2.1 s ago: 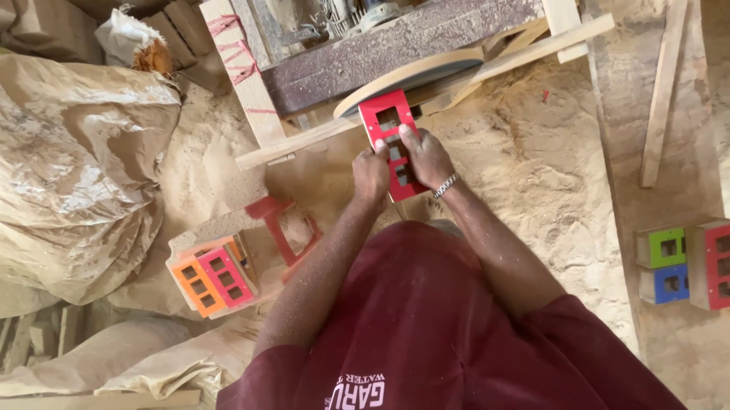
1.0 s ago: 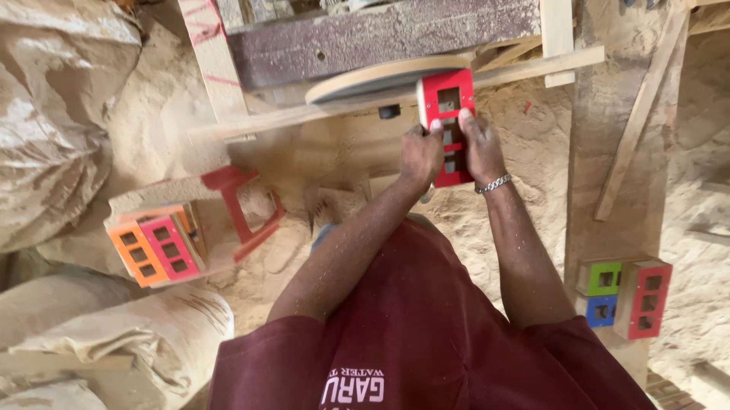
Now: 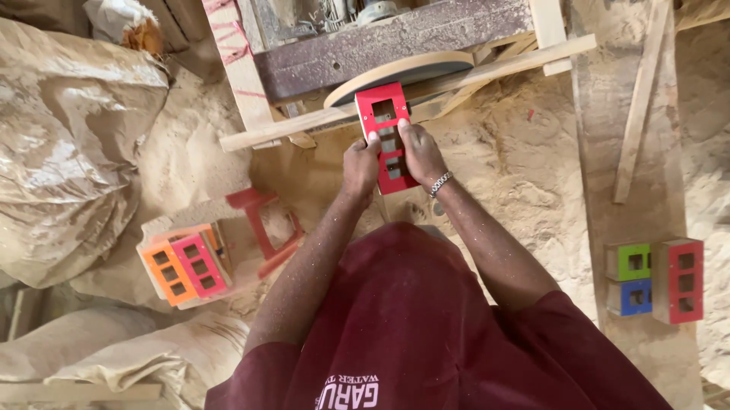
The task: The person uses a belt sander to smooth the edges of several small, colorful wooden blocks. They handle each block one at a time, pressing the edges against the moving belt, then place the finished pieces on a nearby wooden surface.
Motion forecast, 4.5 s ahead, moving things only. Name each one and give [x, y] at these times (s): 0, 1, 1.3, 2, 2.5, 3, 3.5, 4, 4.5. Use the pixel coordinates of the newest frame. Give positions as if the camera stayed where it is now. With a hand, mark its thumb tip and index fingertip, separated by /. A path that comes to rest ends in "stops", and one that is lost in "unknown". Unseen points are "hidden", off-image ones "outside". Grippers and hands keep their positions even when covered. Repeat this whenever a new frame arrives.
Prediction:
red three-hole wooden block: [388, 138] [474, 126] [429, 155] [395, 109] [407, 90] [459, 67] [594, 199] [636, 248] [677, 343]
left hand: [374, 135]/[385, 144] [469, 127]/[468, 136] [437, 182]/[424, 171] [370, 122]/[380, 116] [390, 97]/[397, 97] [446, 65]/[453, 72] [499, 211]/[505, 215] [371, 227]/[369, 227] [270, 246]/[263, 243]
right hand: [404, 122]/[399, 137] [498, 112]/[483, 128] [447, 179]/[469, 155] [438, 103]/[417, 108] [453, 78]/[440, 85] [511, 49]/[494, 60] [662, 242]/[662, 219] [638, 253]/[652, 245] [507, 226]/[515, 212]

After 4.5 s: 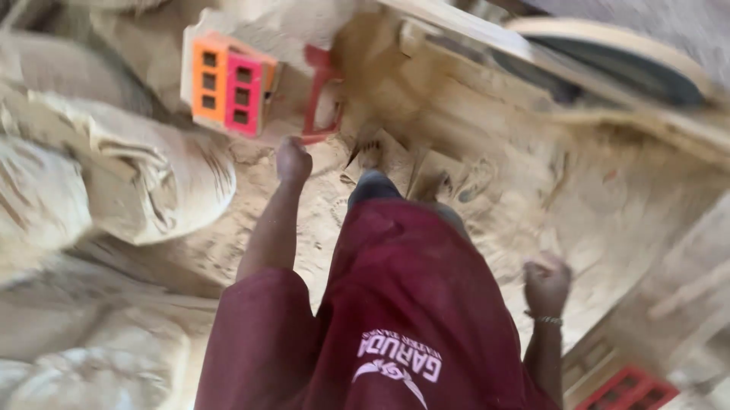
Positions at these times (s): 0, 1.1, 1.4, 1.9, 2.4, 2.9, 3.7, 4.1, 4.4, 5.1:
red three-hole wooden block: [243, 95] [406, 160] [494, 229] [489, 178] [489, 160] [548, 171] [652, 196] [608, 251] [550, 170] [578, 143]
left hand: [303, 146]/[298, 140] [398, 159]/[398, 170] [437, 223]/[440, 222] [451, 164]/[452, 168] [454, 157]/[454, 158] [504, 167]/[499, 170] [591, 181]/[578, 187] [524, 228]/[529, 214] [499, 159]/[499, 157] [528, 144]/[523, 150]
right hand: [529, 261]/[544, 254] [418, 205]/[450, 167] [490, 258]/[502, 228] [537, 193]/[502, 189] [540, 176]/[505, 185] [587, 187]/[548, 194] [680, 204]/[633, 204] [635, 284]/[602, 247] [596, 186]/[563, 189] [614, 162]/[577, 169]

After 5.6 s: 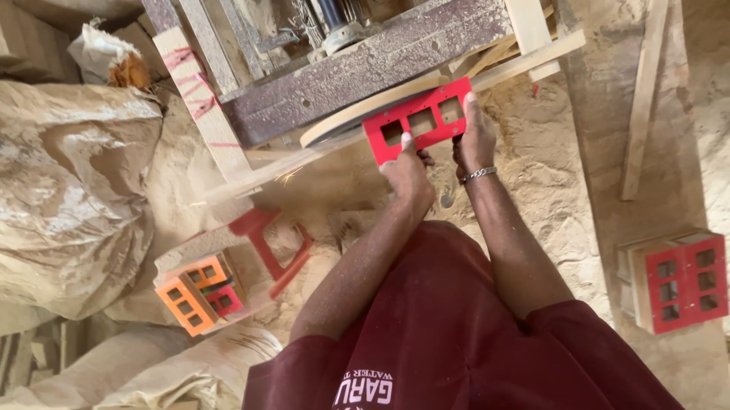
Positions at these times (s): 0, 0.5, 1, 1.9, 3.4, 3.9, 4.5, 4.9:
red three-hole wooden block: [421, 121] [457, 115] [400, 218] [395, 174] [433, 212] [362, 172] [356, 135] [397, 129]
left hand: [405, 134]/[409, 141] [437, 133]/[443, 137] [395, 220]/[394, 198] [380, 168]/[390, 175] [432, 235]/[424, 202] [343, 185]/[336, 175] [346, 152]/[339, 143] [386, 145]/[378, 138]
right hand: [473, 98]/[461, 103] [512, 103]/[493, 119] [414, 218]/[422, 185] [407, 156]/[404, 179] [459, 229]/[462, 196] [410, 161]/[399, 178] [408, 114]/[396, 136] [452, 107]/[441, 127]

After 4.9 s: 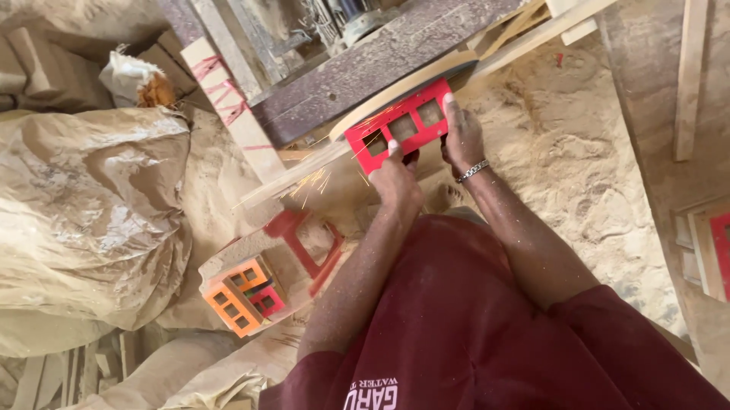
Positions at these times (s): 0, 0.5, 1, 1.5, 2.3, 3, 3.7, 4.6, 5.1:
red three-hole wooden block: [401, 126] [429, 100] [442, 97] [442, 179] [394, 181] [401, 159] [449, 136] [388, 139] [379, 105]
left hand: [393, 143]/[385, 139] [422, 115]/[410, 113] [435, 117]/[425, 112] [417, 217]/[393, 189] [378, 181]/[381, 170] [391, 164]/[395, 159] [439, 141]/[426, 141] [365, 157]/[379, 155] [365, 114]/[375, 112]
right hand: [451, 97]/[445, 119] [482, 67]/[471, 93] [497, 68]/[478, 88] [482, 191]/[483, 159] [413, 163]/[403, 162] [412, 139]/[419, 164] [463, 117]/[450, 137] [432, 131]/[428, 129] [423, 88]/[412, 96]

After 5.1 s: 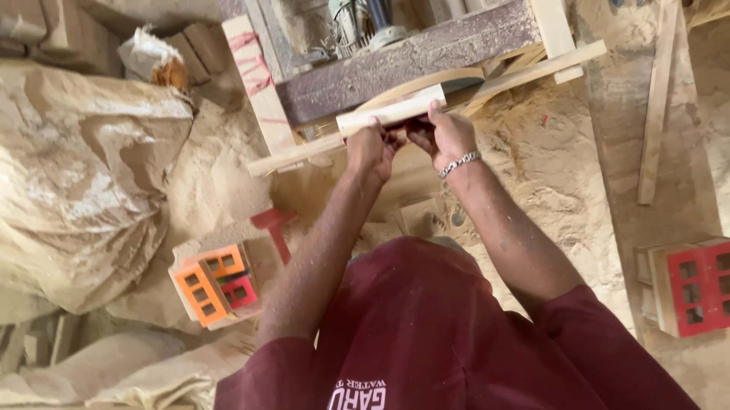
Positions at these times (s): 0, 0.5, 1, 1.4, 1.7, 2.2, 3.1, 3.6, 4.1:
red three-hole wooden block: [390, 110] [398, 102] [460, 108] outside [672, 320] [680, 320] stops
orange three-hole wooden block: [200, 294] [200, 294] [200, 294] [200, 294] [200, 294] [200, 294] [88, 171] [177, 162] [284, 256]
left hand: [374, 118]/[384, 117] [383, 111]/[391, 115] [463, 129]/[474, 127] [487, 223]/[487, 224] [405, 214]/[405, 213] [289, 240]/[282, 234] [217, 195]/[194, 199] [326, 168]/[330, 173] [350, 207]/[355, 204]
right hand: [435, 102]/[423, 109] [445, 89]/[435, 99] [522, 116]/[512, 115] outside [722, 303]/outside [584, 186]/[588, 182] [444, 213]/[460, 206] [344, 203]/[350, 160] [412, 210]/[402, 199]

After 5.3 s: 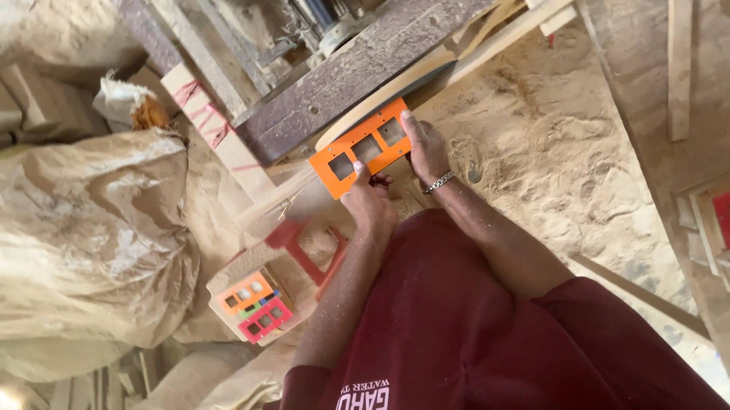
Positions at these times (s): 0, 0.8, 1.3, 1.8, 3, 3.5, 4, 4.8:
orange three-hole wooden block: [365, 148] [452, 46] [460, 103] [375, 114] [444, 171] [388, 161] [398, 155] [475, 138]
left hand: [356, 161]/[363, 163] [433, 78]/[438, 88] [423, 152]/[418, 141] [361, 135]/[366, 137] [420, 181]/[397, 150] [369, 140]/[387, 134] [385, 140]/[394, 145] [407, 125]/[420, 119]
right hand: [410, 114]/[404, 130] [495, 24]/[485, 37] [515, 118]/[485, 108] [419, 88]/[414, 113] [441, 169]/[457, 134] [401, 128]/[396, 136] [409, 124]/[413, 148] [435, 135]/[426, 110]

